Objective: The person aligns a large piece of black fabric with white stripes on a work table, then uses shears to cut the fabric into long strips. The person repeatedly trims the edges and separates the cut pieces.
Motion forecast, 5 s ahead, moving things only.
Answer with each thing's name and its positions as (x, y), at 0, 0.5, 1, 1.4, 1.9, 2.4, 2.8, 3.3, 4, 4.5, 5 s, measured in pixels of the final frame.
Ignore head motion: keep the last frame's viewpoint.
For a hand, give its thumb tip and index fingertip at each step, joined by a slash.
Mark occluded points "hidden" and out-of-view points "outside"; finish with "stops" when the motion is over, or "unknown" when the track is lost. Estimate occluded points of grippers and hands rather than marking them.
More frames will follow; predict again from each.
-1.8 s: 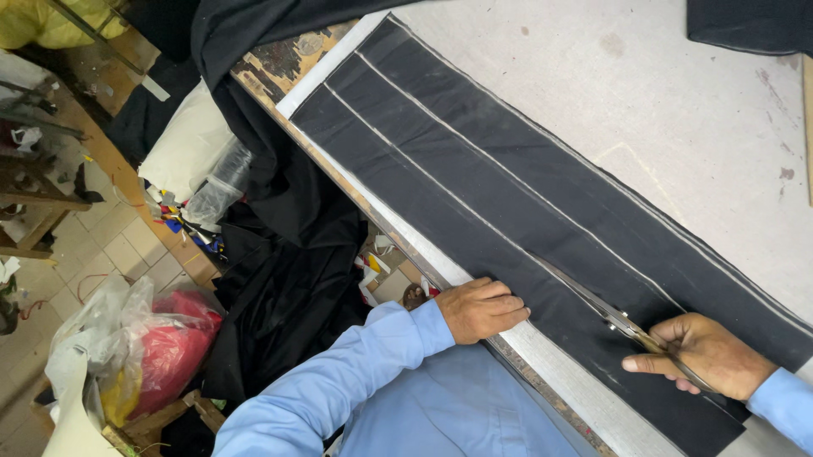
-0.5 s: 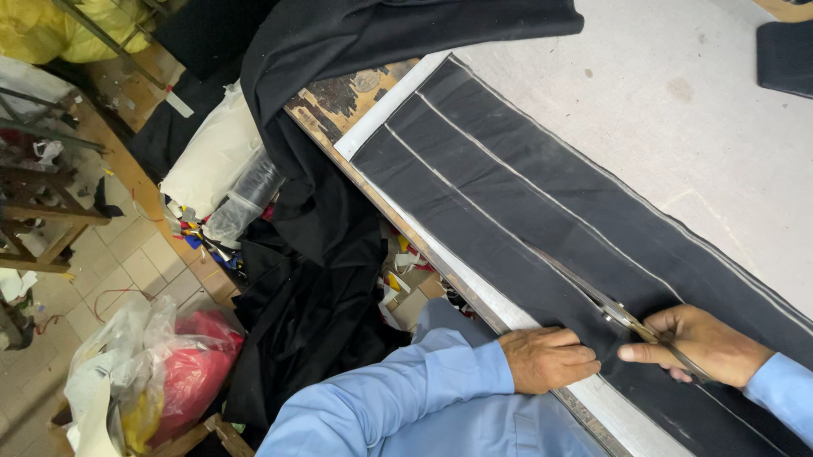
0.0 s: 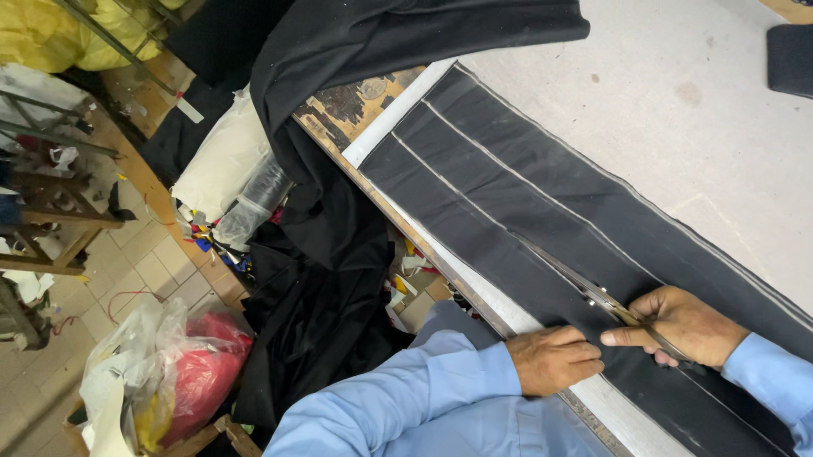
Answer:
large brass-handled shears: (602, 298) (525, 213) (462, 131) (413, 103) (363, 102) (333, 99) (310, 83) (282, 67) (342, 76) hidden outside
black fabric panel with white lines: (578, 254) (566, 239) (557, 237) (555, 230) (553, 220) (544, 211) (545, 191) (549, 180) (564, 187) (654, 262) (654, 262)
long black fabric strip: hidden hidden hidden hidden hidden hidden hidden hidden hidden (582, 329) outside
left hand: (586, 373)/(604, 366) (471, 275)/(478, 251) (461, 254)/(469, 243) (460, 254)/(471, 245) (460, 256)/(470, 249) (461, 257)/(470, 248) (463, 258)/(471, 249) (463, 259)/(470, 252) (463, 254)/(472, 249) (594, 258)/(597, 250) outside
right hand: (599, 337)/(646, 345) (576, 314)/(616, 325) (570, 315)/(605, 323) (544, 286)/(575, 297) (523, 267)/(558, 279) (510, 257)/(544, 268) (493, 240)/(523, 247) (466, 218)/(500, 227) (453, 204)/(485, 216) (683, 365)/(718, 384) outside

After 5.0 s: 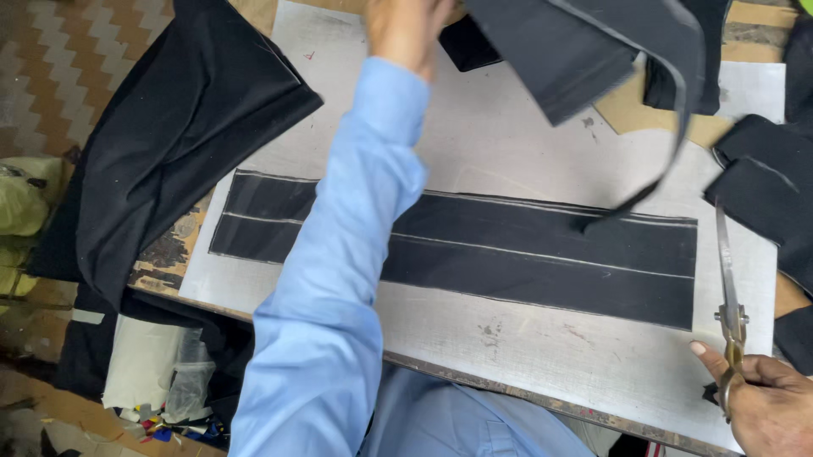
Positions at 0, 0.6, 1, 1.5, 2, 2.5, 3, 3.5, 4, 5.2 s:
large brass-handled shears: (732, 317) (701, 272) (734, 206) (734, 206) (734, 206) (777, 230) (793, 297) (790, 323) (772, 305) (717, 297)
black fabric panel with white lines: (451, 244) (469, 242) (465, 245) (445, 282) (435, 282) (429, 271) (439, 270) (458, 264) (458, 264) (442, 260)
long black fabric strip: (610, 44) (529, 100) stops
left hand: outside (257, 231)/(234, 230) (225, 214)/(220, 216) (221, 251)/(206, 259) (339, 283)/(292, 237) (578, 384)/(574, 319) (680, 353)/(661, 327) (684, 344)/(676, 323) (687, 340)/(677, 317) (683, 341)/(680, 315)
right hand: (710, 369)/(720, 382) (685, 296)/(709, 302) (687, 286)/(697, 299) (661, 325)/(684, 342) (575, 350)/(629, 282) (730, 282)/(768, 264) (800, 352)/outside (811, 364)/outside (776, 354)/(779, 343) (735, 333)/(750, 316)

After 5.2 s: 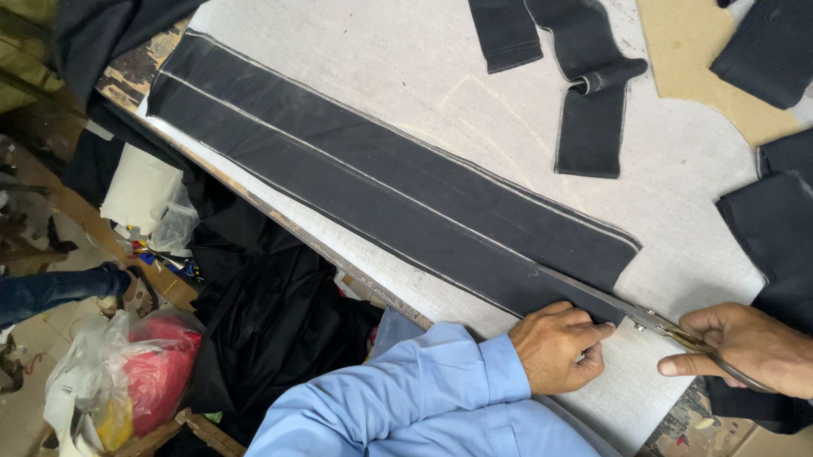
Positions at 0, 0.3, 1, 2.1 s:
large brass-handled shears: (648, 320) (654, 316) (612, 293) (588, 281)
left hand: (597, 353)/(610, 327) (599, 350)/(614, 327) (604, 352)/(618, 337) (428, 268)/(445, 255)
right hand: (670, 368)/(697, 358) (677, 363)/(706, 361) (628, 328)/(657, 327) (599, 321)/(635, 322)

